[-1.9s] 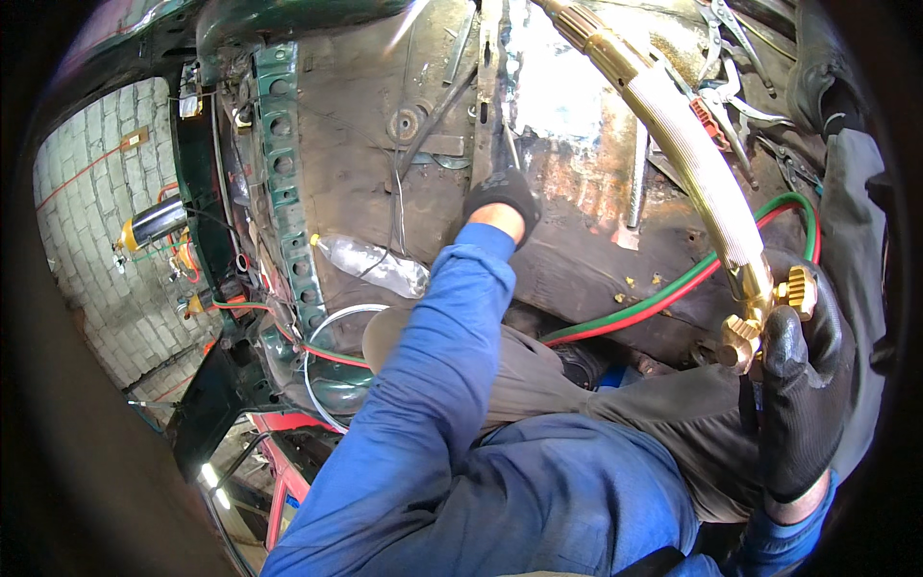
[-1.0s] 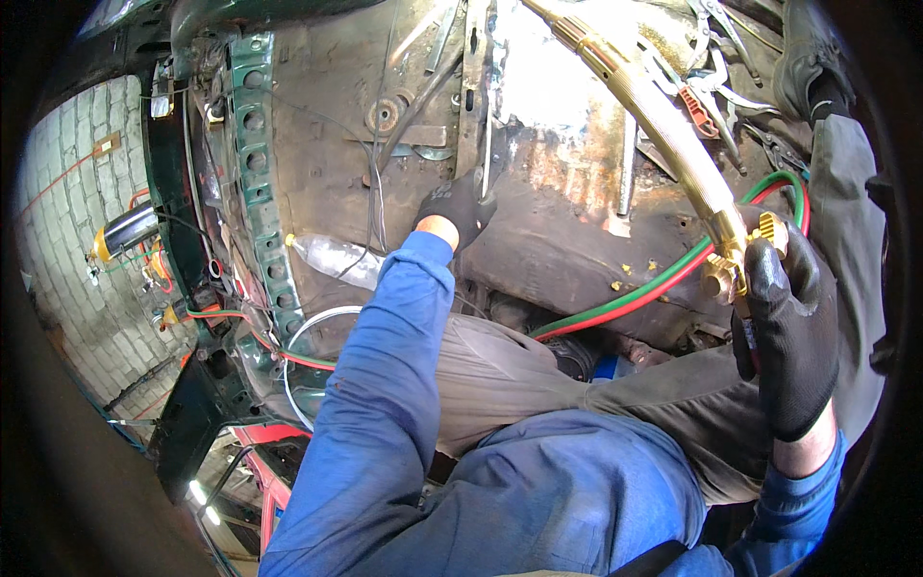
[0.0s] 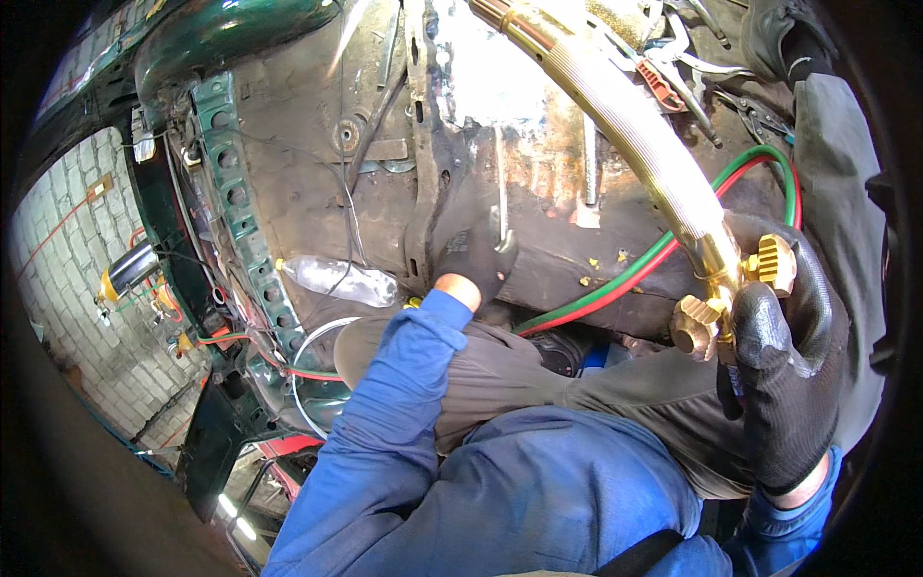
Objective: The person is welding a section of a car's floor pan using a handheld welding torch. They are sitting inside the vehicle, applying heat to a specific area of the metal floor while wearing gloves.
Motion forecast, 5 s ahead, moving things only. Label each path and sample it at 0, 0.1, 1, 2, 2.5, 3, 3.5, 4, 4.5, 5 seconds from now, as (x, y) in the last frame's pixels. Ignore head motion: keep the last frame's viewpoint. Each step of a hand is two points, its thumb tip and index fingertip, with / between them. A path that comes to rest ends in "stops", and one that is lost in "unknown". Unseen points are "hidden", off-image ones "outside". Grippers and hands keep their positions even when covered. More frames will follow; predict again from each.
brass welding torch: (613, 101) (620, 103) (570, 115) (525, 175) (532, 148) (549, 137) (500, 200) (517, 225) (524, 225) (544, 199)
silver combination wrench: (502, 188) (515, 185) (546, 172) stops
clear amber-framed safety glasses: hidden hidden hidden hidden hidden (473, 558) (331, 386) (326, 379) (333, 360) (278, 369)
green lighter: hidden hidden hidden outside (271, 565) hidden hidden hidden hidden hidden
left hand: (503, 238)/(488, 222) (524, 231)/(505, 217) outside outside (295, 565)/(269, 558) (363, 493)/(334, 491) (291, 416)/(277, 402) (333, 391)/(323, 386) (335, 378)/(327, 370) (246, 399)/(236, 392)
right hand: (720, 289)/(732, 235) (727, 287)/(736, 236) (697, 247)/(694, 238) (643, 272)/(644, 243) (648, 253)/(650, 226) (698, 267)/(643, 204) (618, 292)/(629, 226) (654, 340)/(656, 256) (671, 332)/(665, 254) (673, 327)/(677, 261)

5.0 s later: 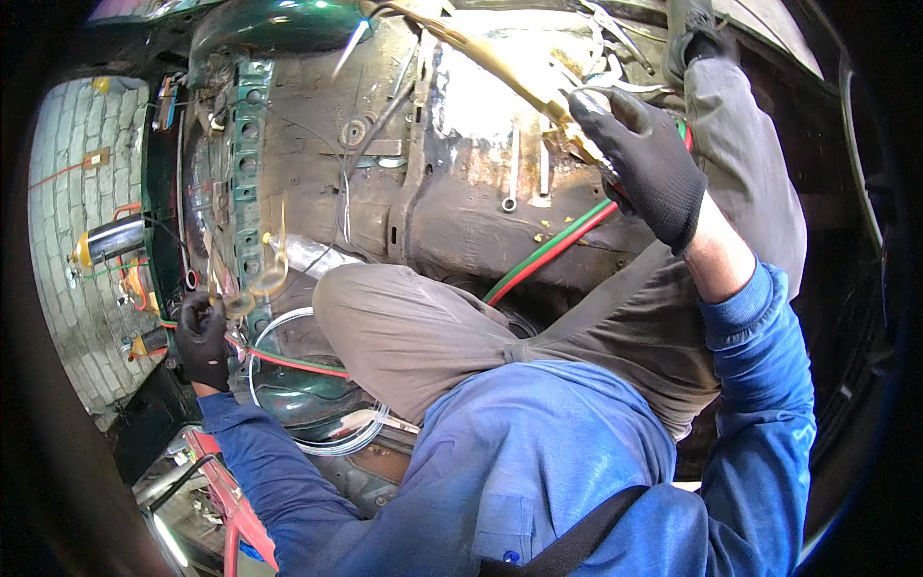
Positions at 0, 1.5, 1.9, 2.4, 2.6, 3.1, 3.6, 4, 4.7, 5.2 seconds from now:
brass welding torch: (505, 69) (516, 86) (528, 75) (608, 31) (582, 43) (560, 41) (553, 27) stops
silver combination wrench: (513, 166) (513, 166) (513, 166) (513, 166) (513, 166) (513, 176) (485, 103) (474, 103) stops
green lighter: hidden (280, 331) (318, 262) hidden hidden hidden (492, 167) (503, 156) hidden hidden
left hand: (219, 305)/(212, 297) (260, 351)/(212, 253) (212, 201)/(198, 157) (482, 197)/(480, 197) (487, 200)/(480, 204) (522, 195)/(503, 199) (490, 114)/(497, 116) (472, 110)/(481, 113) (472, 119)/(484, 117) (482, 109)/(488, 110)
right hand: (575, 115)/(585, 127) (608, 145)/(582, 108) (655, 129)/(616, 73) (623, 52)/(630, 39) (625, 48)/(635, 41) (615, 34)/(632, 40) (596, 24)/(606, 31) (597, 21)/(607, 41) (590, 17)/(602, 42) (600, 20)/(610, 41)

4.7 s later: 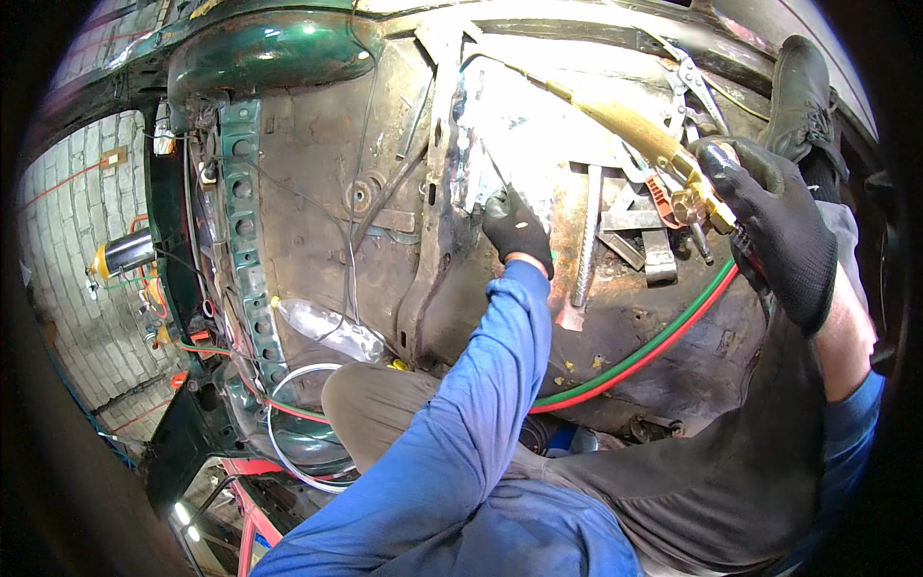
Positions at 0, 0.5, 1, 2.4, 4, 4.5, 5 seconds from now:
brass welding torch: (627, 123) (636, 123) (604, 224) (382, 318) (378, 343) (385, 338) (378, 332)
silver combination wrench: (502, 176) (504, 169) (581, 258) hidden hidden hidden hidden
green lighter: hidden hidden hidden hidden (371, 413) (371, 396) (371, 382)
hammer with steel bar handle: (590, 231) (590, 231) (590, 231) (554, 188) (558, 146) (538, 152) (516, 174)
left hand: (500, 193)/(515, 191) (513, 185)/(521, 185) (578, 287)/(561, 276) (381, 371)/(416, 363) (376, 372)/(408, 351) (373, 360)/(403, 339) (363, 348)/(387, 325)
right hand: (705, 149)/(701, 169) (719, 159)/(715, 174) (683, 369)/(672, 302) (578, 233)/(585, 223) (537, 189)/(565, 182) (533, 199)/(557, 188) (524, 225)/(550, 208)

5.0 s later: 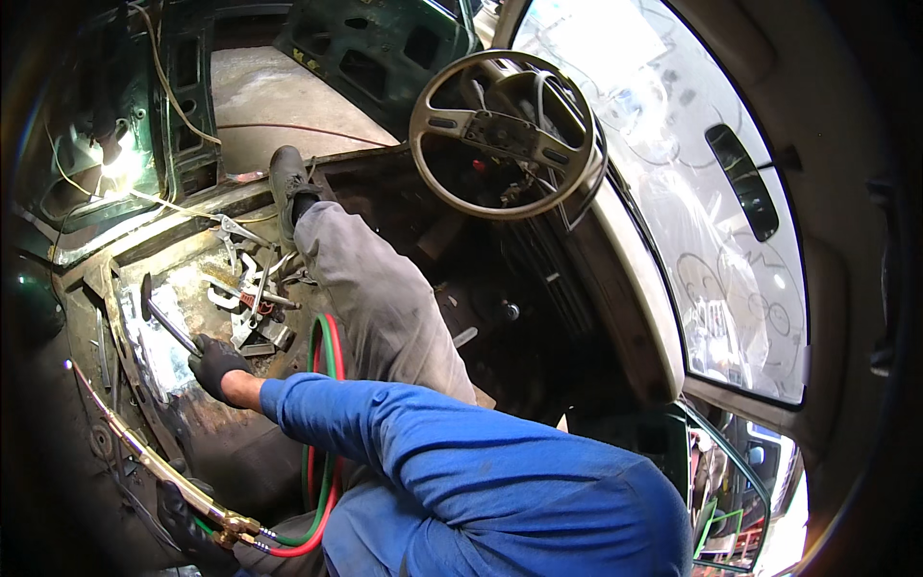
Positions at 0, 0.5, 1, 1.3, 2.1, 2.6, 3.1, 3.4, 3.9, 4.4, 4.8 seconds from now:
brass welding torch: (170, 476) (156, 496) (158, 457) (137, 457) (135, 437) (135, 438) (141, 426) (146, 409) (151, 391) stops
green lighter: (203, 527) hidden hidden hidden hidden hidden (183, 473) (183, 456) (183, 438) stops
hammer with steel bar handle: (170, 327) (148, 304) (195, 307) (178, 341) (170, 335) (164, 332) stops
left hand: (171, 490)/(173, 473) (172, 517)/(167, 494) (165, 478)/(173, 460) (153, 477)/(173, 470) (155, 450)/(175, 454) (155, 450)/(175, 456) (160, 436)/(179, 446) (162, 417)/(179, 428) (163, 399)/(179, 413) stops
right hand: (191, 359)/(198, 346) (173, 340)/(175, 327) (203, 350)/(202, 345) (179, 360)/(181, 368) (174, 350)/(174, 353) (169, 354)/(172, 347) (168, 355)/(172, 355) (171, 355)/(174, 348) (171, 354)/(173, 356) (171, 354)/(174, 350) (172, 353)/(174, 348)

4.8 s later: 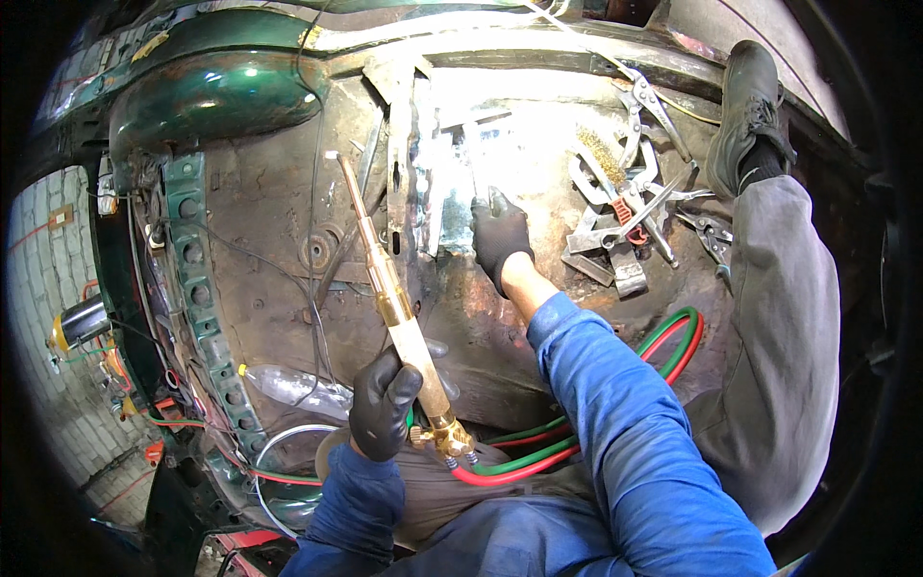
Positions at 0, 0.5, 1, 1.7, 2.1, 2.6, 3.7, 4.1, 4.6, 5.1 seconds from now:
brass welding torch: (399, 317) (412, 347) (391, 373) (331, 452) (300, 488) (338, 444) (307, 455) (308, 435) (304, 442) (260, 507)
green lighter: (410, 417) hidden hidden (384, 494) (345, 533) (369, 526) (340, 523) (348, 504) (334, 513) hidden
hammer with steel bar handle: (477, 162) (546, 187) (533, 220) stops
bent metal bracket: (627, 271) (627, 271) (627, 271) (627, 271) (627, 271) (631, 256) (365, 310) stops
silver locking C-clamp: (597, 190) (597, 190) (597, 190) (597, 190) (597, 190) (597, 190) (597, 190) (597, 190) (581, 204) (339, 550)
left hand: (413, 367)/(435, 350) (422, 408)/(448, 378) (401, 423)/(437, 392) (349, 459)/(386, 436) (306, 512)/(346, 490) (354, 499)/(395, 465) (315, 505)/(361, 467) (324, 484)/(363, 448) (306, 487)/(354, 459) (255, 520)/(278, 504)
right hand: (480, 206)/(487, 194) (532, 221)/(542, 215) (483, 258)/(499, 236) (420, 548)/(420, 490) (514, 312)/(548, 248) (625, 282)/(650, 255) (496, 292)/(495, 254) (602, 239)/(586, 209) (627, 240)/(621, 209) (815, 333)/(826, 246)

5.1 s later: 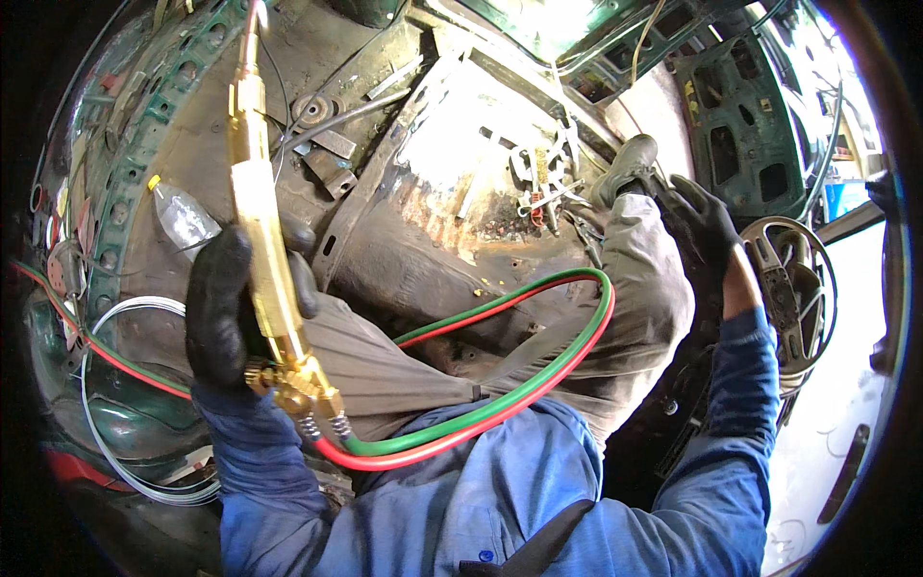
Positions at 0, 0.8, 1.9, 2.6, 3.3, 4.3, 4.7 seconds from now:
brass welding torch: (257, 209) (176, 246) (235, 163) (246, 158) (278, 134) (313, 126) (310, 115)
red-handled wire brush: (534, 190) hidden (556, 157) (628, 188) (634, 164) stops
silver locking C-clamp: (524, 169) hidden (534, 168) (611, 194) stops
silver locking pliers: (571, 141) (571, 141) (571, 141) (645, 177) stops
flat metal strip: hidden hidden hidden (555, 207) (586, 201) (593, 153) (616, 107)
teal pointed metal offcut: hidden hidden hidden (563, 183) (547, 195) (586, 207) (574, 186)
left hand: (229, 230)/(282, 222) (137, 270)/(197, 262) (231, 168)/(240, 197) (231, 181)/(234, 204) (266, 138)/(251, 174) (320, 128)/(298, 185) (315, 118)/(292, 172)
right hand: (679, 202)/(679, 181) (696, 308)/(696, 294) (534, 195)/(558, 181) (610, 220)/(635, 198) (554, 221)/(551, 212) (592, 218)/(589, 214) (584, 181)/(588, 172)

